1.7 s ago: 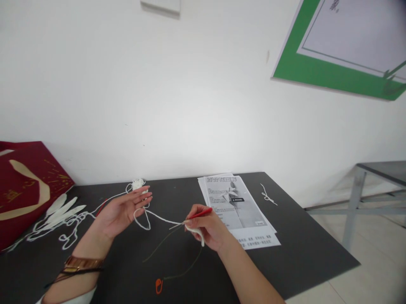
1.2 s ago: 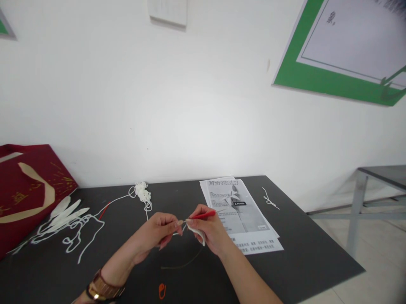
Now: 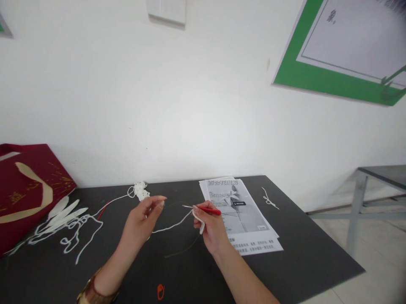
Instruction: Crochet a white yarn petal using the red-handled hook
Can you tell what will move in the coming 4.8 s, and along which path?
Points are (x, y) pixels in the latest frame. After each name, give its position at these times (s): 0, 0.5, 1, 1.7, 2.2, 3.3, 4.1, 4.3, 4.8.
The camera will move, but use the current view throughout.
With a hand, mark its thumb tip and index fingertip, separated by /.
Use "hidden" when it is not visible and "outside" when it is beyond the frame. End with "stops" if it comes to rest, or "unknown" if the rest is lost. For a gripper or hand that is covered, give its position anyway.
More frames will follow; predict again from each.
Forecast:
red-handled crochet hook: (209, 210) (209, 213) (209, 214) (204, 219) (201, 218) (203, 224) (214, 219) (215, 221) (211, 222)
white crocheted petal with wire: (200, 222) (199, 222) (196, 223) (191, 228) (191, 235) (191, 237) (200, 227) (200, 228) (197, 230)
left hand: (167, 207)/(168, 205) (193, 239)/(194, 236) (196, 235)/(201, 230) (199, 239)/(197, 252) (168, 218)/(173, 212) (168, 205)/(170, 213) (203, 262)/(205, 274) outside (192, 222)/(188, 230)
right hand: (194, 208)/(199, 210) (196, 206)/(200, 209) (194, 208)/(197, 210) (191, 211)/(194, 214) (185, 216)/(190, 218) (186, 220)/(190, 225) (200, 210)/(202, 215) (200, 210)/(201, 215) (198, 213)/(199, 218)

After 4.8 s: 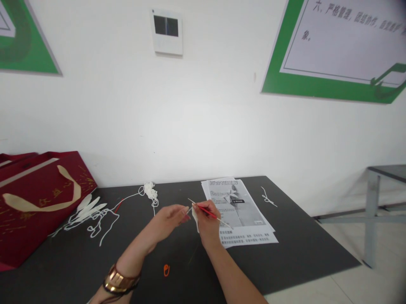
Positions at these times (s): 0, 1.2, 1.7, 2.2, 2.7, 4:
white crocheted petal with wire: (195, 218) (190, 219) (192, 221) (194, 221) (194, 223) (188, 225)
left hand: (190, 209)/(188, 217) (193, 219)/(191, 229) (197, 225)/(195, 242) (199, 229)/(198, 247) (195, 225)/(198, 238) (195, 217)/(194, 227)

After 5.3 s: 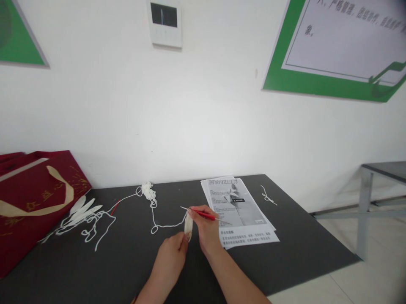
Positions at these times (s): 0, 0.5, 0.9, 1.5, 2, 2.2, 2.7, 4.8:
red-handled crochet hook: (204, 215) (202, 215) (201, 215) (209, 215) (210, 211) (206, 208) (201, 209) (188, 209)
white crocheted petal with wire: (188, 225) (186, 234) (191, 240) (194, 229) (196, 227) (192, 222) (187, 222) (176, 219)
left hand: (190, 233)/(186, 250) (169, 199)/(173, 202) (171, 194)/(177, 197) (181, 202)/(168, 219) (180, 193)/(187, 194) (188, 201)/(189, 184) (186, 204)/(180, 188) (177, 199)/(169, 182)
right hand: (190, 209)/(192, 209) (185, 215)/(189, 214) (186, 220)/(192, 217) (191, 212)/(193, 211) (191, 211)/(194, 210) (188, 206)/(191, 206) (186, 205)/(185, 205) unknown

